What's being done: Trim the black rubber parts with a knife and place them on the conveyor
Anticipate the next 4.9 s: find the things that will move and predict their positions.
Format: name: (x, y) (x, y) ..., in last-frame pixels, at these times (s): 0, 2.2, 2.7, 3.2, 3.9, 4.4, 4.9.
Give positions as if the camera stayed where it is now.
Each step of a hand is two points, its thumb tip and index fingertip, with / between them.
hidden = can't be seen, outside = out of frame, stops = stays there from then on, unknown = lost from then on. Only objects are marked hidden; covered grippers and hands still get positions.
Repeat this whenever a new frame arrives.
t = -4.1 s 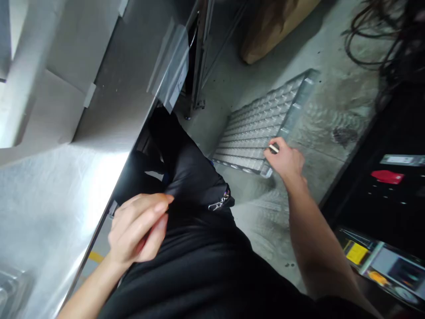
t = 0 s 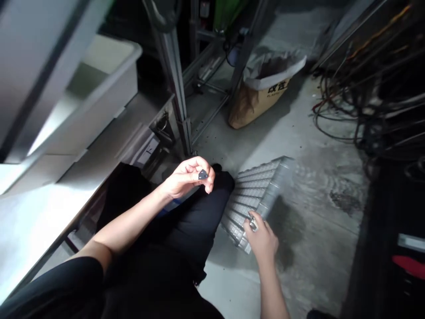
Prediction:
slim utility knife: (253, 225) hidden (187, 155) (131, 178) (18, 224) (11, 223) outside
small black rubber part: (203, 175) outside outside outside (13, 220) (8, 225) outside
left hand: (205, 174)/(203, 174) outside outside outside outside outside outside

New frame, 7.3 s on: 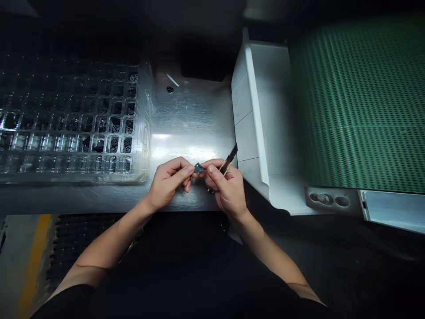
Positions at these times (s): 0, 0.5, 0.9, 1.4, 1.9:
slim utility knife: (226, 164) (219, 166) (232, 170) (244, 164) (239, 163)
small black rubber part: (199, 168) (206, 170) (212, 172) (203, 169) (198, 163)
left hand: (197, 165)/(193, 177) (203, 167)/(204, 168) (220, 164)/(209, 167) (209, 165)/(203, 171) (204, 162)/(199, 165)
right hand: (207, 165)/(200, 168) (202, 171)/(203, 177) (207, 176)/(213, 177) (227, 157)/(219, 168) (223, 159)/(215, 168)

